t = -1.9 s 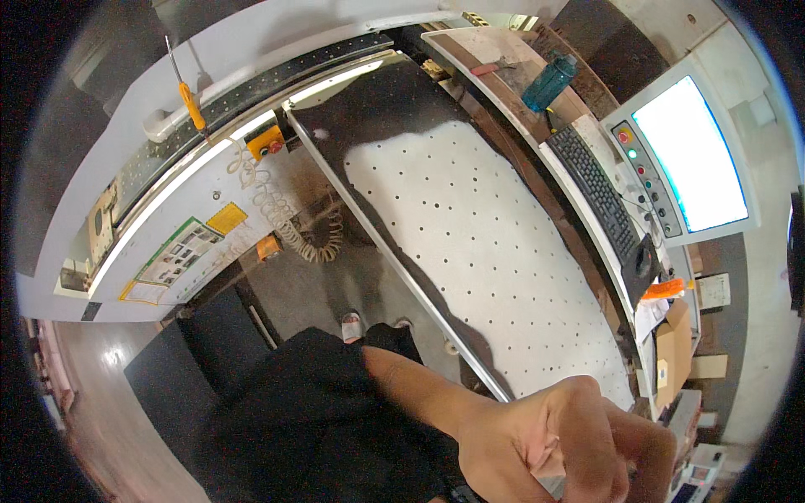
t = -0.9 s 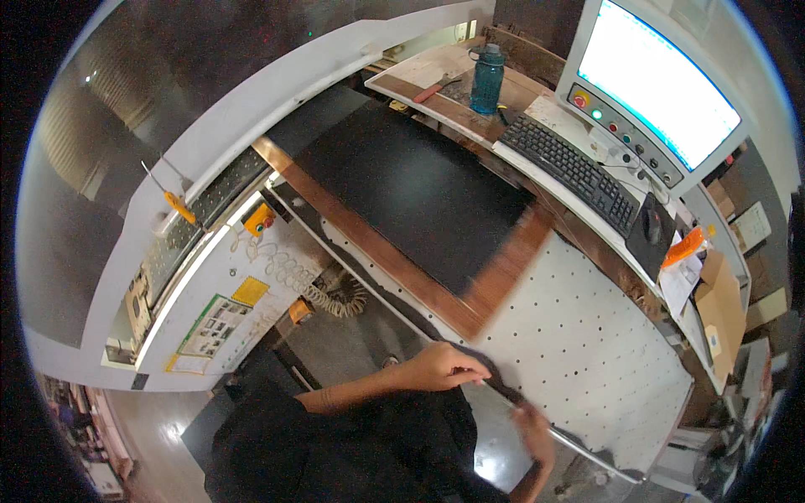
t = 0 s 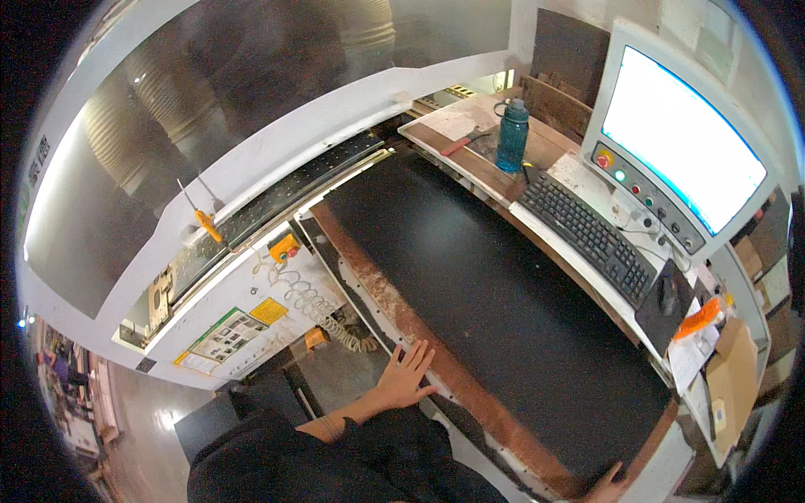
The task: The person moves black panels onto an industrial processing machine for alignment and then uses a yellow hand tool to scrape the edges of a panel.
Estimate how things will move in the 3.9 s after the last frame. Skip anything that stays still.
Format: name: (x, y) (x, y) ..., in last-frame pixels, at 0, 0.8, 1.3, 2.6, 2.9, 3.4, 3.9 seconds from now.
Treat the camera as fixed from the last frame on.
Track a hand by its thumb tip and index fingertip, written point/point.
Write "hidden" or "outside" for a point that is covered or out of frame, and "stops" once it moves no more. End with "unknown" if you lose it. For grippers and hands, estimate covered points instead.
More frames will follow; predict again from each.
black panel with drilled holes: (497, 308) (480, 284) (454, 268) (395, 405) outside hidden outside
brown wooden board: (440, 362) (422, 338) (415, 328) (557, 303) stops
left hand: (438, 385)/(432, 348) (398, 322)/(373, 288) (391, 307)/(360, 268) (349, 366)/(358, 364) (381, 445)/(388, 437) outside outside
right hand: (620, 461)/(631, 476) (605, 449)/(620, 468) (564, 447)/(588, 454) outside unknown

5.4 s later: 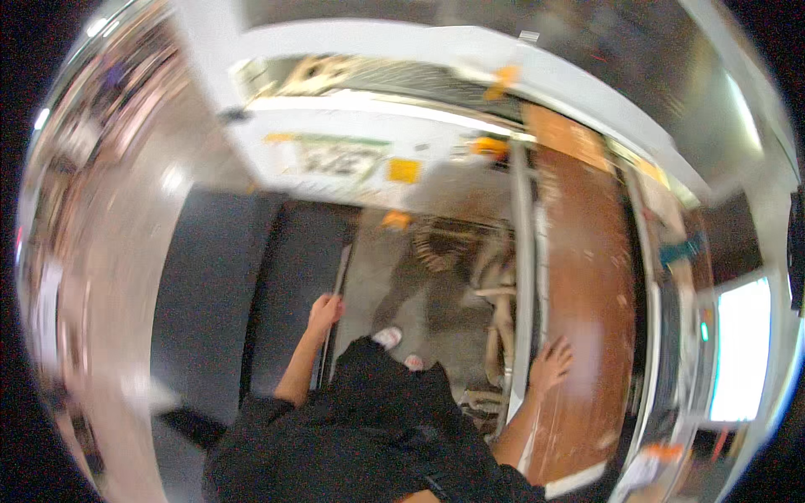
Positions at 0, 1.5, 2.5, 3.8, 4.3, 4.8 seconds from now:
plain black panel: (302, 296) (302, 296) (299, 359) (261, 335) (374, 359) (464, 259)
left hand: (338, 296)/(339, 301) (281, 430)/(283, 434) (313, 432)/(317, 455) (222, 465)/(234, 475) (188, 426)/(198, 439) (202, 420)/(205, 415)
right hand: (547, 343)/(565, 337) (334, 306)/(342, 308) (343, 290)/(349, 296) (352, 341)/(359, 336) (457, 367)/(469, 348) (518, 263)/(506, 258)

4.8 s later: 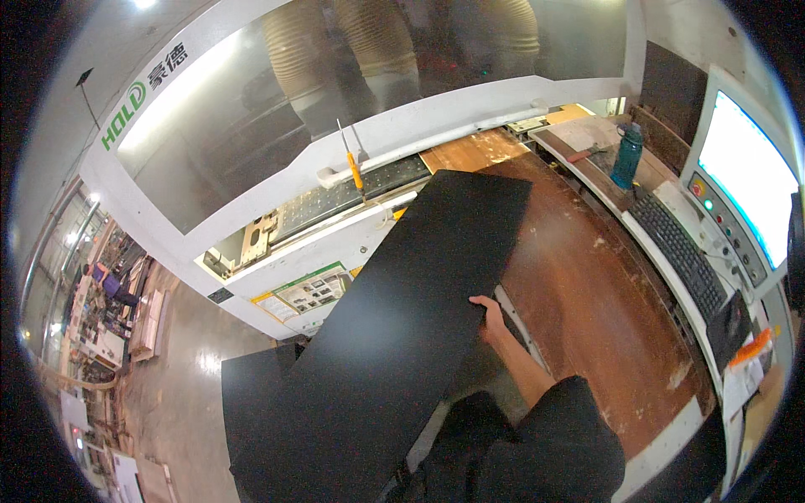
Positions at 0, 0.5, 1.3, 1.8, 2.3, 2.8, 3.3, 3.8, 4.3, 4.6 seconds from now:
plain black panel: (384, 327) (372, 312) (464, 318) (570, 297) (572, 283) (570, 267) (568, 275) (552, 267) (559, 267) (562, 270)
brown wooden board: (579, 283) (579, 283) (579, 283) (579, 283) (579, 283) (579, 283) (579, 283) (579, 283) (579, 283) (499, 280)
left hand: outside (289, 478)/(288, 475) outside (506, 463)/(520, 455) (518, 333)/(515, 327) (488, 224)/(460, 205) (487, 241)/(457, 207) (486, 242)/(456, 207) (483, 235)/(455, 201) (474, 231)/(456, 205)
right hand: (473, 297)/(466, 298) (482, 232)/(458, 232) (470, 478)/(462, 465) (633, 460)/(655, 448) (630, 431)/(647, 452) (633, 436)/(653, 463) (638, 464)/(647, 481) (644, 459)/(649, 472) (642, 451)/(647, 466) (606, 469)/(620, 475)

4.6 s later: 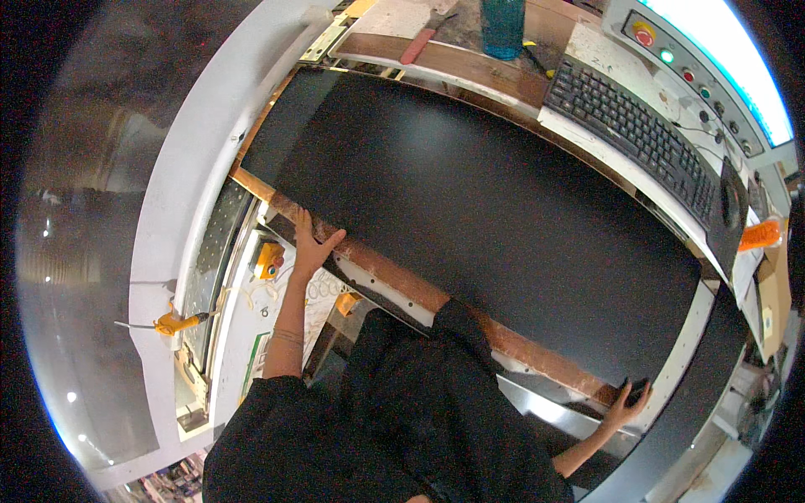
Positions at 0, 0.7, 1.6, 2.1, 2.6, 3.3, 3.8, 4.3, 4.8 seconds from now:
plain black panel: (478, 207) (475, 201) (476, 176) (442, 181) stops
brown wooden board: (409, 287) (409, 293) (425, 269) (407, 249) stops
left hand: (343, 233)/(304, 210) (331, 218)/(296, 198) (339, 203)/(304, 187) (311, 223)/(303, 210) (310, 270)/(319, 254) (353, 276)/(350, 262) (380, 290)/(372, 277) (436, 306)/(439, 287) (469, 331)/(481, 315)
right hand: (631, 384)/(648, 381) (611, 384)/(643, 380) (612, 376)/(641, 377) (577, 368)/(604, 351) (495, 357)/(515, 326) (539, 344)/(577, 339) (603, 353)/(642, 367) (501, 326)/(508, 299) (422, 317)/(420, 294)

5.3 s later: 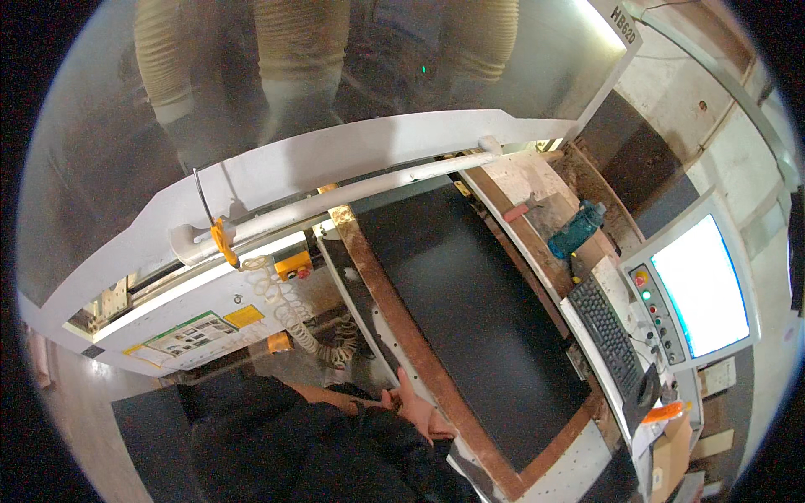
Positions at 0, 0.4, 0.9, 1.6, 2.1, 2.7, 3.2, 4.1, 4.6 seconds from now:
left hand: (424, 424)/(438, 416) (425, 429)/(439, 420) (438, 401)/(446, 390) (374, 337)/(375, 321) (377, 331)/(376, 310) (425, 397)/(426, 391) (427, 408)/(436, 402) (434, 395)/(444, 380) (436, 414)/(443, 408)
right hand: (406, 390)/(418, 373) (412, 393)/(425, 377) (437, 411)/(457, 397) (532, 448)/(539, 433) (517, 438)/(510, 428) (455, 416)/(485, 410) (435, 390)/(455, 372) (445, 411)/(460, 397) (438, 433)/(453, 416)

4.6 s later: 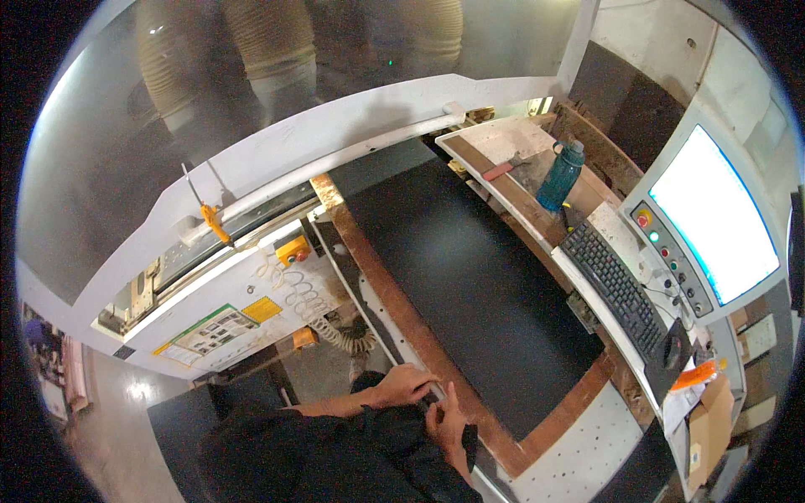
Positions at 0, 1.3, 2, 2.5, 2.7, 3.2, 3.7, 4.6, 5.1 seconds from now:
black panel with drilled holes: (635, 475) (635, 475) outside outside outside hidden hidden outside outside
left hand: (432, 385)/(438, 378) (437, 489)/(441, 491) outside (558, 497)/(537, 500) outside outside unknown
right hand: (433, 405)/(446, 386) outside outside outside outside unknown

